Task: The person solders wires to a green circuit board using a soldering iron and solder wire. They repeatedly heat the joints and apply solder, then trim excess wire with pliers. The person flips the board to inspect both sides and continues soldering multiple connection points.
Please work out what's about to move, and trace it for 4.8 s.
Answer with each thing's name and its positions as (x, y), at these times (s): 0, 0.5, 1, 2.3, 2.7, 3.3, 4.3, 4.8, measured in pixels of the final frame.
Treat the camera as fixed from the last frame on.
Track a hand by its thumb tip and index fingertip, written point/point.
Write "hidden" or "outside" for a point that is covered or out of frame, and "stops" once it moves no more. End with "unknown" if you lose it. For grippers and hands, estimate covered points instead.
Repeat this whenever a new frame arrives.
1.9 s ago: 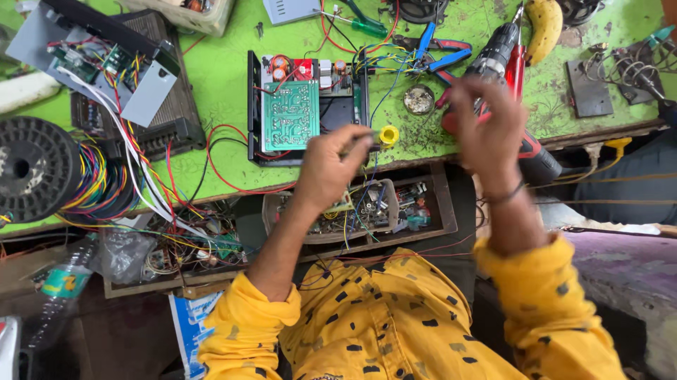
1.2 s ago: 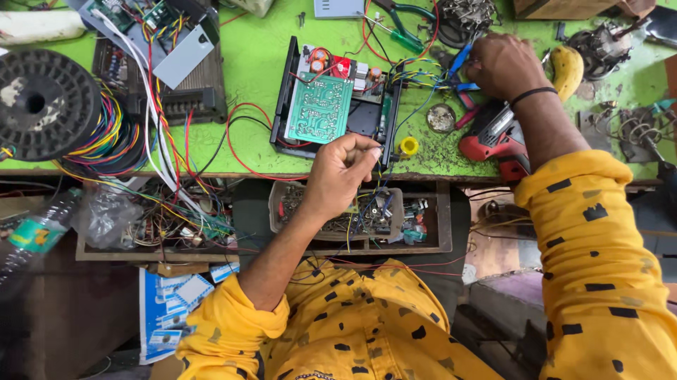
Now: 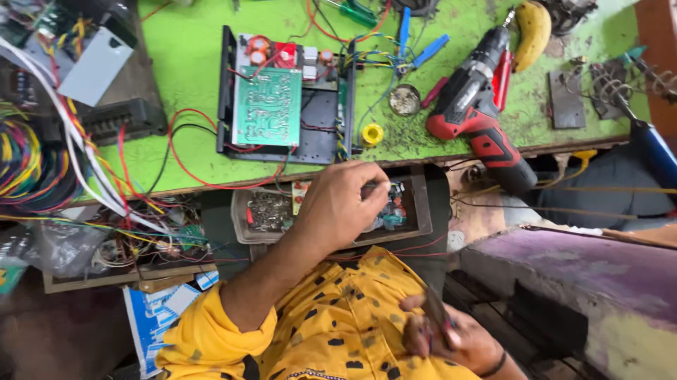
wire stripper with red and blue handles: (438, 315) (404, 205) (404, 211) (399, 206) (402, 207) (398, 213) (430, 196) (398, 189)
thin blue and yellow wires: (389, 188) (390, 177) (391, 180) (384, 181) (387, 183) (385, 186) (389, 174) (377, 172)
left hand: (388, 186)/(382, 182) (391, 178)/(386, 180) (394, 181)/(387, 185) (389, 185)/(385, 180) (390, 189)/(385, 185) (386, 197)/(382, 189) (386, 177)/(388, 174) (379, 174)/(380, 171)
right hand: (450, 334)/(414, 324) (389, 239)/(390, 209) (388, 244)/(382, 211) (382, 228)/(390, 224) (391, 234)/(388, 217) (388, 232)/(387, 214) (407, 207)/(406, 205) (388, 200)/(396, 176)

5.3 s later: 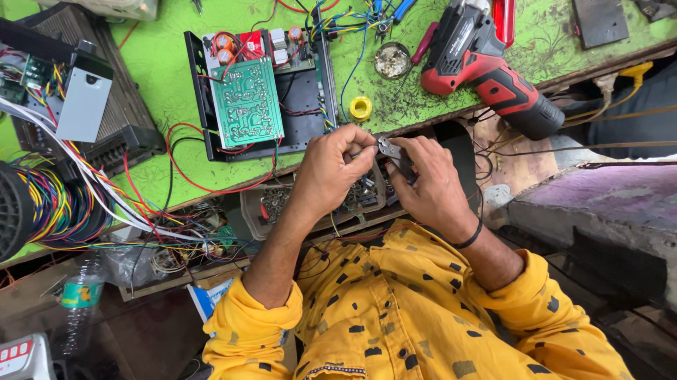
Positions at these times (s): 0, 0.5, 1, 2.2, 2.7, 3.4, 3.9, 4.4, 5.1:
wire stripper with red and blue handles: (397, 158) (395, 163) (394, 166) (397, 163) (391, 156) (384, 164) (391, 161) (382, 166) (397, 162)
thin blue and yellow wires: (369, 149) (369, 150) (368, 151) (361, 137) (364, 141) (357, 145) (353, 139) (358, 144) (346, 137)
left hand: (373, 151)/(371, 146) (374, 152)/(371, 147) (373, 156)/(369, 149) (357, 143)/(362, 131) (367, 145)/(368, 143) (362, 148)/(361, 148) (351, 145)/(355, 140) (358, 148)/(360, 150) (344, 133)/(347, 141)
right hand: (392, 173)/(393, 141) (392, 178)/(391, 148) (394, 182)/(405, 173) (395, 177)/(393, 155) (385, 173)/(386, 142) (381, 177)/(388, 174) (386, 176)/(383, 143) (378, 178)/(384, 161) (377, 183)/(371, 175)

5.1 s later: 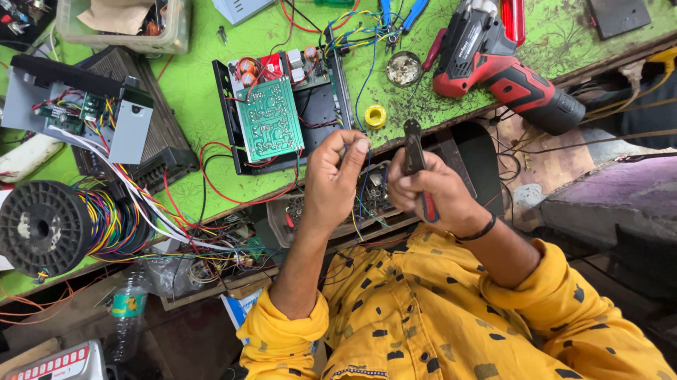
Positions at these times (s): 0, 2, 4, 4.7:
wire stripper with red and blue handles: (417, 164) (449, 39) stops
blue-handled cutting pliers: (396, 22) (431, 147) (399, 6) (380, 6)
small round flux tin: (403, 69) (403, 69) (403, 69) (406, 44)
thin blue and yellow wires: (366, 142) (369, 145) (315, 193) (335, 153)
left hand: (364, 139)/(367, 146) (377, 147)/(377, 142) (313, 197)/(301, 172) (337, 159)/(333, 147)
right hand: (398, 185)/(393, 178) (444, 160)/(432, 142) (434, 10)/outside (415, 63)/(430, 9)

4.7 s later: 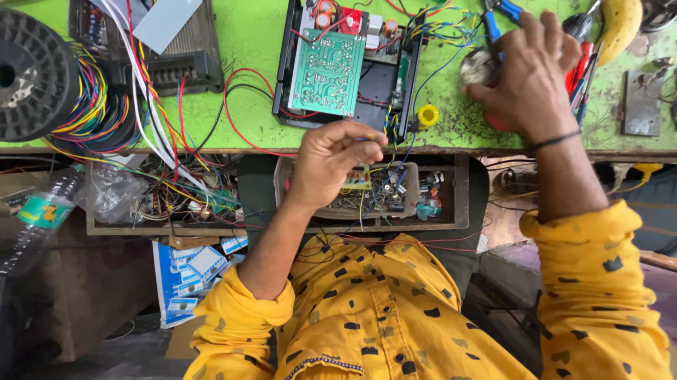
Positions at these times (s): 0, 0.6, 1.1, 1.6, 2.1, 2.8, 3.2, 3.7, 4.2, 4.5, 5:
small round flux tin: (477, 69) (445, 142) (464, 127) (484, 111) (504, 96) (420, 163) (416, 165) (423, 155) (420, 154) (415, 154) (421, 146)
thin blue and yellow wires: (376, 139) (409, 151) (395, 142) (367, 132) (405, 133) (395, 149) (391, 151) (395, 150) (397, 152) (397, 154) (404, 158)
left hand: (374, 146)/(376, 133) (403, 158)/(402, 155) (395, 153)/(393, 147) (369, 139)/(368, 133) (402, 139)/(401, 136) (399, 158)/(397, 155) (397, 157)/(393, 154) (398, 155)/(397, 156) (402, 162)/(392, 171) (403, 161)/(396, 172) (411, 168)/(403, 168)
right hand: (466, 90)/(500, 48) (428, 168)/(457, 122) (495, 95)/(493, 57) (485, 102)/(480, 70) (480, 119)/(527, 73) (402, 192)/(433, 142) (402, 193)/(426, 146) (416, 181)/(435, 139) (418, 179)/(429, 139) (430, 176)/(427, 141) (426, 168)/(432, 128)

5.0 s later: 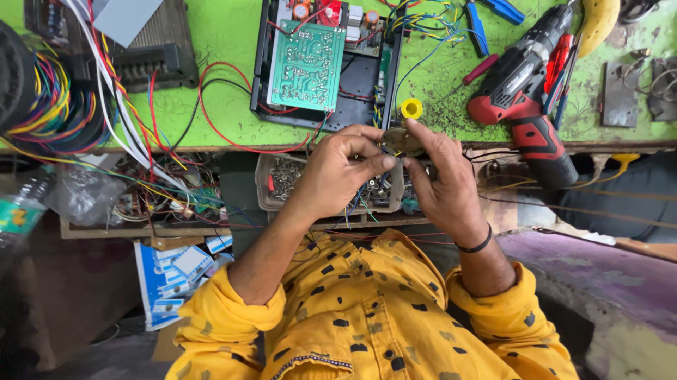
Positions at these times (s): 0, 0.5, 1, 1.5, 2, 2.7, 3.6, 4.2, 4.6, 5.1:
small round flux tin: (401, 141) (396, 147) (396, 145) (414, 139) (399, 148) (444, 69) (449, 76) stops
blue-handled soldering iron: outside outside outside outside outside outside outside outside outside (640, 229)
thin blue and yellow wires: (385, 153) (387, 151) (387, 149) (393, 150) (388, 151) (379, 151) (359, 144) (353, 145) (347, 143) (389, 157)
left hand: (392, 164)/(384, 163) (397, 160)/(388, 164) (396, 160)/(387, 163) (395, 162)/(386, 165) (397, 162)/(385, 166) (375, 157)/(376, 156) (347, 144)/(351, 142) (343, 148)/(346, 143) (335, 147)/(336, 140) (387, 164)/(383, 161)
right hand: (407, 163)/(412, 122) (420, 162)/(406, 136) (420, 163)/(410, 132) (411, 164)/(428, 119) (416, 166)/(406, 135) (436, 90)/(460, 49) (414, 129)/(427, 92) (414, 129)/(422, 96) outside (667, 243)/(668, 244)

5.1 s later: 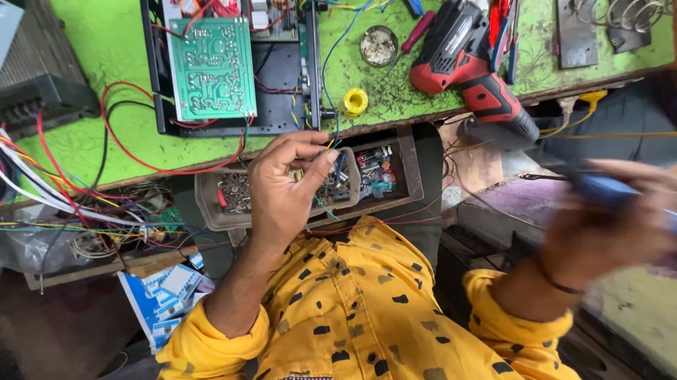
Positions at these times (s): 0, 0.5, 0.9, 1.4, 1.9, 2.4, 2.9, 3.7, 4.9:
blue-handled soldering iron: (598, 188) (487, 141) (484, 139) (480, 138) (461, 140) (430, 116) (429, 122) stops
thin blue and yellow wires: (329, 148) (322, 152) (323, 152) (322, 152) (307, 146) (303, 139) (318, 142) (320, 142) (323, 146)
left hand: (329, 156)/(324, 154) (327, 160)/(315, 159) (328, 160)/(316, 158) (328, 160)/(316, 158) (305, 157)/(301, 155) (309, 150)/(298, 158) (322, 153)/(316, 151) (323, 154)/(317, 154) (329, 156)/(321, 155)
right hand: (636, 189)/(638, 188) (524, 143)/(533, 145) (523, 141)/(533, 145) (519, 139)/(531, 142) (498, 121)/(483, 132) (456, 93)/(442, 106) (456, 98)/(439, 107) stops

